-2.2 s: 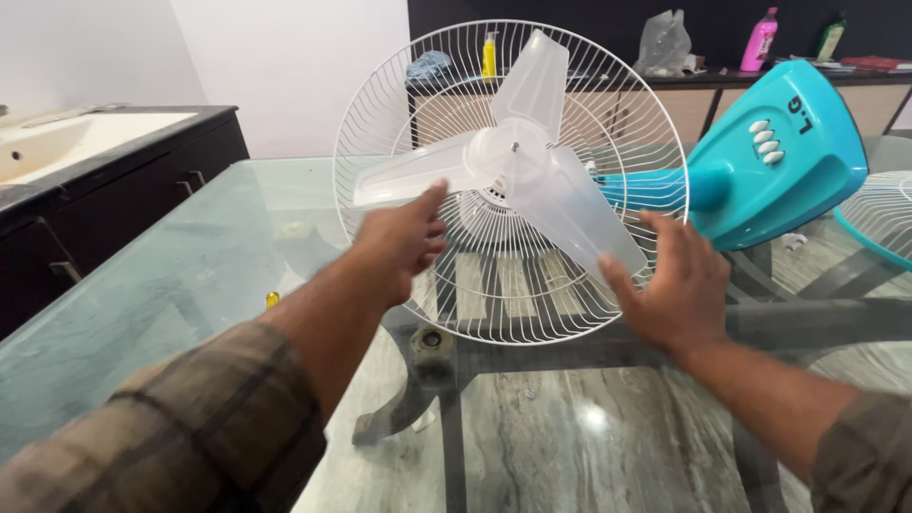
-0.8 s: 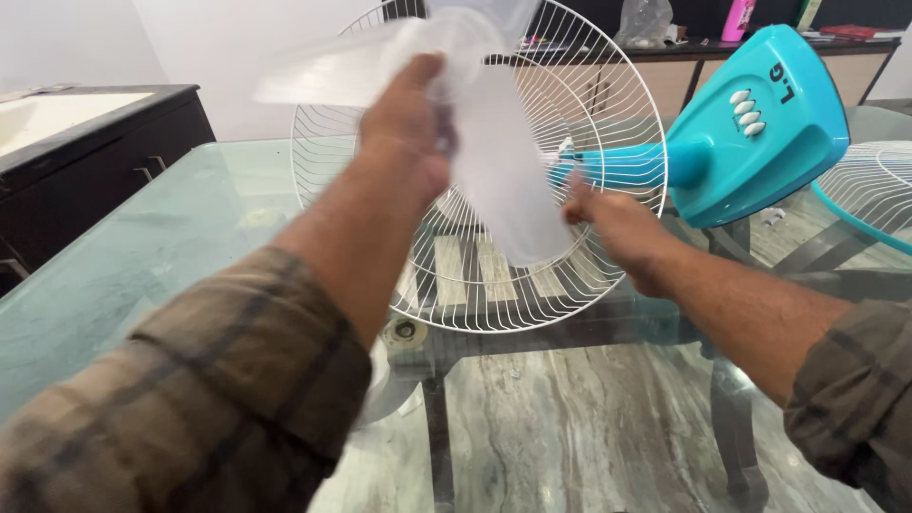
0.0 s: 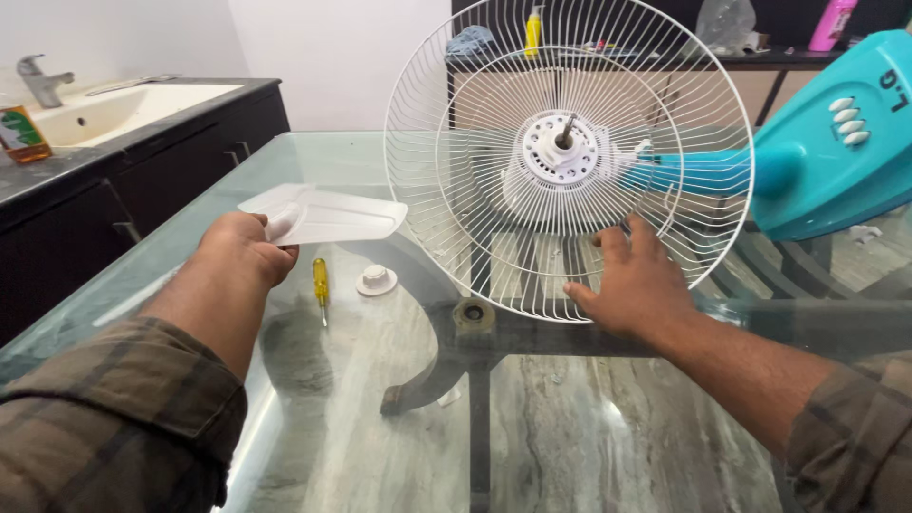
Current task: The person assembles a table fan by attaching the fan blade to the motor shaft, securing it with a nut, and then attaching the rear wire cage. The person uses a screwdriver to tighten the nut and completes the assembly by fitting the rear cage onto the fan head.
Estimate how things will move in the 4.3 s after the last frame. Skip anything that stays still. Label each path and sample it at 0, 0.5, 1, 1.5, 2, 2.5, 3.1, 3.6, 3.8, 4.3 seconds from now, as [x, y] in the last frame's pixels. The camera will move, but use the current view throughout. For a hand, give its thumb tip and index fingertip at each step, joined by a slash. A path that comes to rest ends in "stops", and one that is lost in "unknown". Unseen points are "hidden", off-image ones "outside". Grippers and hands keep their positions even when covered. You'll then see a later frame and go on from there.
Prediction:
translucent white three-blade fan propeller: [278, 224] [295, 227] [309, 229] [315, 229] [301, 206] stops
left hand: [254, 219]/[270, 227] [276, 226]/[275, 233] [292, 226]/[282, 238] [298, 220]/[283, 238] [432, 225]/[400, 216] [431, 257]/[431, 231] [423, 249]/[425, 231] [393, 162]/[402, 154] [393, 157]/[405, 155] [396, 153]/[408, 152]
right hand: [570, 292]/[604, 236] [574, 302]/[603, 238] [570, 303]/[600, 240] [568, 307]/[599, 240] [572, 308]/[600, 240] [578, 300]/[614, 251] [567, 183]/[582, 137] [561, 196]/[565, 145] [556, 191]/[579, 145] [544, 163]/[595, 153]

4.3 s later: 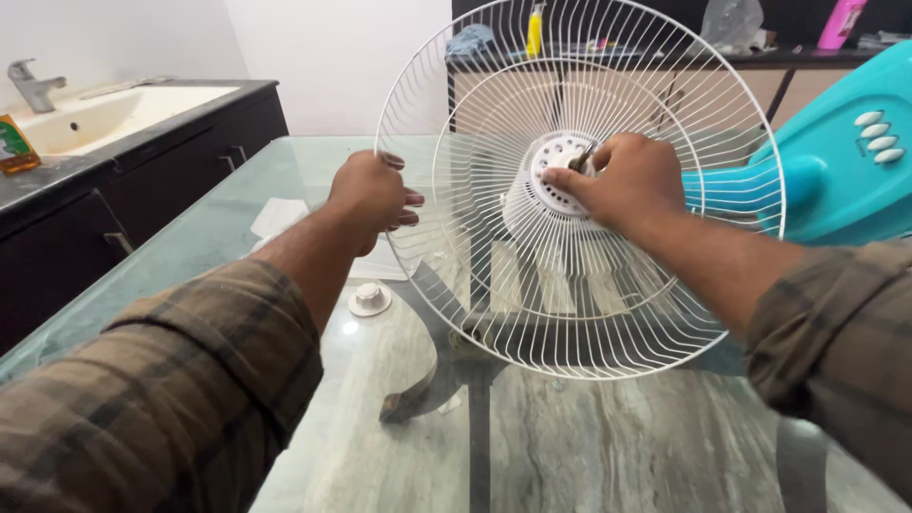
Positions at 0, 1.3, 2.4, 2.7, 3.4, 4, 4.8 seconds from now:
left hand: [392, 165]/[404, 163] [405, 175]/[421, 184] [399, 178]/[418, 193] [405, 187]/[421, 204] [365, 181]/[372, 197] [381, 302]/[353, 264] [385, 297]/[357, 271]
right hand: [546, 178]/[599, 166] [550, 169]/[602, 163] [576, 200]/[608, 160] [561, 202]/[605, 174] [691, 216]/[728, 194] [752, 244]/[720, 274] [714, 255]/[699, 285]

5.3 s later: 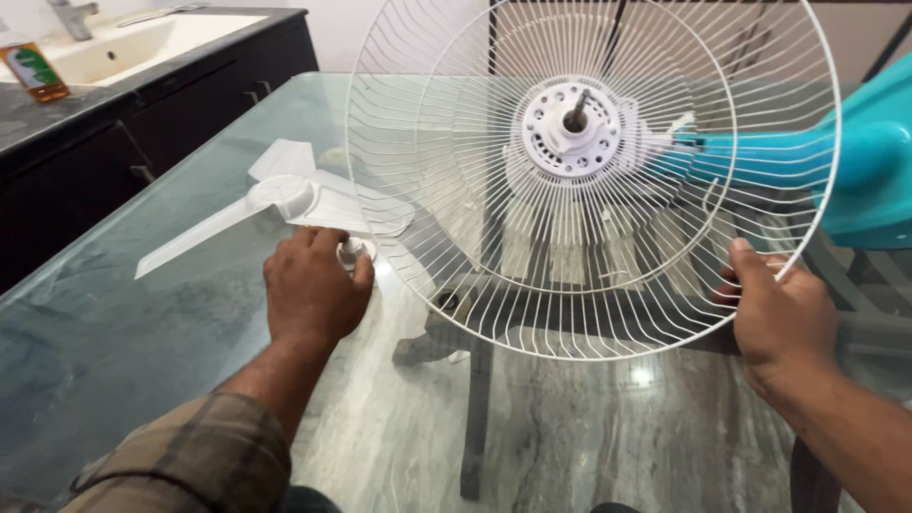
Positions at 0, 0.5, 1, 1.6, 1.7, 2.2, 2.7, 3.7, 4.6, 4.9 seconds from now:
white round blade cap nut: [353, 252] [359, 254] [356, 258] [349, 250] [346, 252] [353, 252] [363, 259] [327, 251] [613, 351] [630, 398]
left hand: [363, 259]/[343, 242] [363, 260]/[345, 251] [364, 262]/[347, 237] [366, 258]/[356, 240] [365, 261]/[355, 242] [376, 264]/[367, 241] [382, 268]/[371, 249] [339, 244]/[323, 226] [593, 337]/[609, 315] [624, 390]/[629, 370]
right hand: [740, 246]/[728, 268] [730, 245]/[721, 265] [721, 252]/[717, 264] [727, 251]/[728, 254] [727, 247]/[731, 252] [726, 249]/[732, 254] [719, 249]/[725, 266] [830, 247]/[773, 264] [738, 364]/[673, 345] [621, 417]/[630, 337]

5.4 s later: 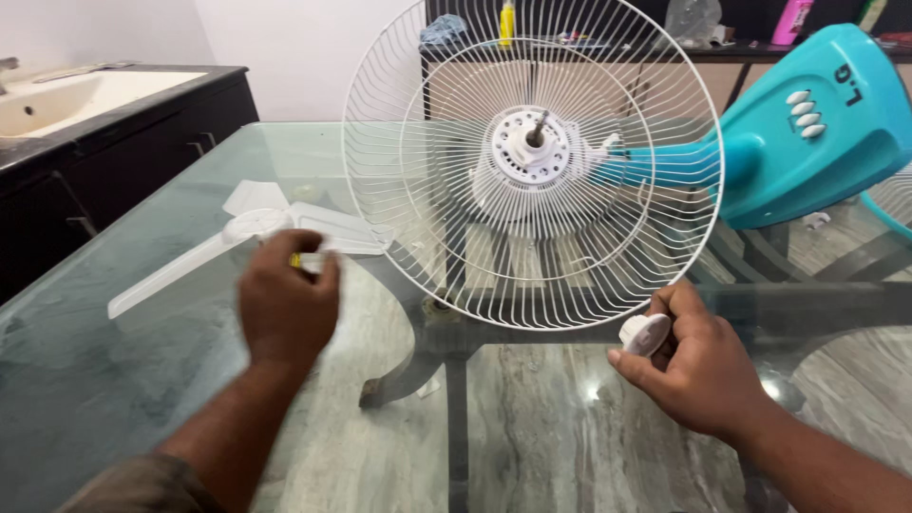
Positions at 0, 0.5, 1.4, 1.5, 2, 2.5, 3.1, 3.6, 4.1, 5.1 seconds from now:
translucent white three-blade fan propeller: [261, 225] [261, 225] [261, 225] [261, 225] [261, 225] [261, 225] [261, 225] [260, 223] [254, 231] [326, 90]
white round blade cap nut: [646, 333] [671, 301] [730, 290] [733, 290] [737, 295] [743, 300] stops
left hand: [335, 255]/[319, 241] [312, 298]/[268, 262] [301, 295]/[251, 283] [300, 295]/[250, 282] [296, 288]/[257, 276] [290, 296]/[256, 279] [157, 270]/[195, 288] [153, 284]/[188, 283] [138, 304]/[186, 300] [242, 230]/[273, 213]
right hand: [611, 353]/[655, 322] [636, 316]/[662, 287] [709, 300]/[720, 283] [713, 297]/[719, 289] [662, 278]/[680, 259] [428, 357]/[431, 333] [446, 332]/[456, 286] [453, 324]/[466, 289] [454, 318]/[477, 301] [557, 264]/[579, 226]

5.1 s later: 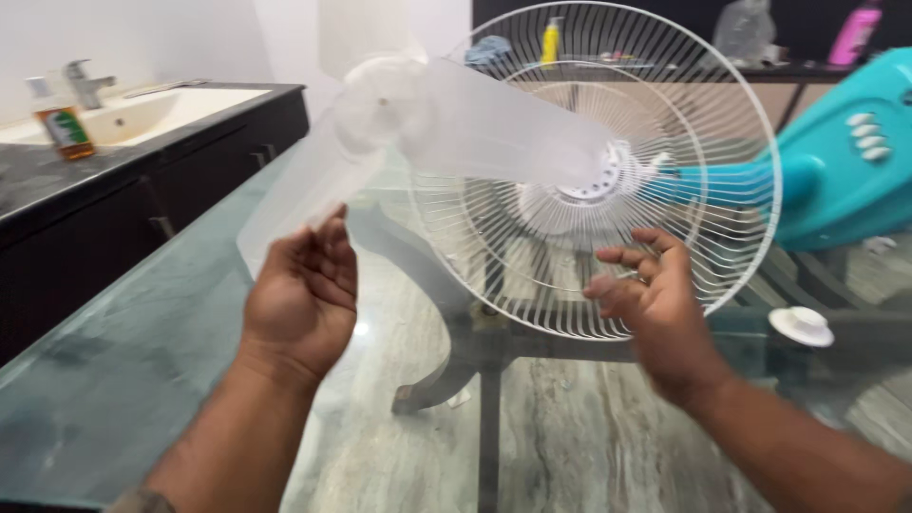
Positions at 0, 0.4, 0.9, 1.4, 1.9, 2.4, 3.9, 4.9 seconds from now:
translucent white three-blade fan propeller: [385, 104] [568, 163] [614, 107] [651, 76] [600, 139] [601, 122] [597, 135] [593, 143]
left hand: [304, 231]/[332, 216] [436, 244]/[461, 243] [417, 280]/[382, 264] [414, 294]/[382, 269] [413, 296]/[383, 273] [416, 300]/[390, 281] [437, 318]/[440, 248] [438, 322]/[440, 253]
right hand: [602, 274]/[624, 237] [715, 249]/[698, 244] [772, 172]/[750, 179] [831, 120]/[788, 122] [777, 159]/[771, 146] [764, 169]/[768, 154] [693, 229]/[682, 179] [700, 233]/[663, 182]

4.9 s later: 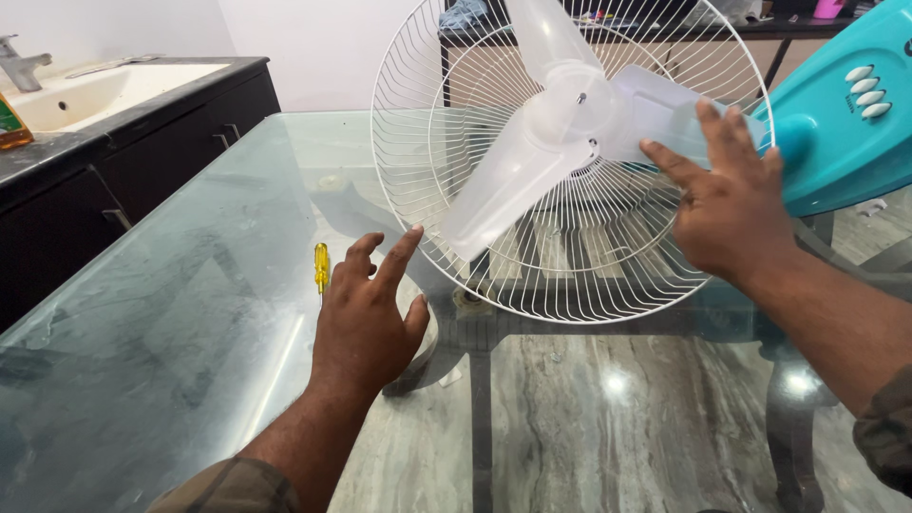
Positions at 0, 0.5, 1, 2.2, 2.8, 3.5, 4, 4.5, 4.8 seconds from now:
white round blade cap nut: [787, 289] [787, 289] hidden [779, 280] [787, 285] [783, 281] [789, 260] [729, 283] [726, 287]
left hand: [419, 303]/[416, 230] [419, 301]/[416, 229] [419, 300]/[414, 226] [417, 298]/[409, 226] [416, 298]/[406, 224] [411, 294]/[363, 220] [411, 298]/[386, 216] [418, 304]/[421, 228] [419, 304]/[418, 232]
right hand: [688, 199]/[650, 145] [674, 199]/[678, 107] [659, 193]/[598, 128] [748, 283]/[771, 269] [759, 286]/[778, 284] [742, 293]/[777, 284] [771, 260]/[824, 251] [704, 298]/[736, 283] [699, 299]/[731, 287]

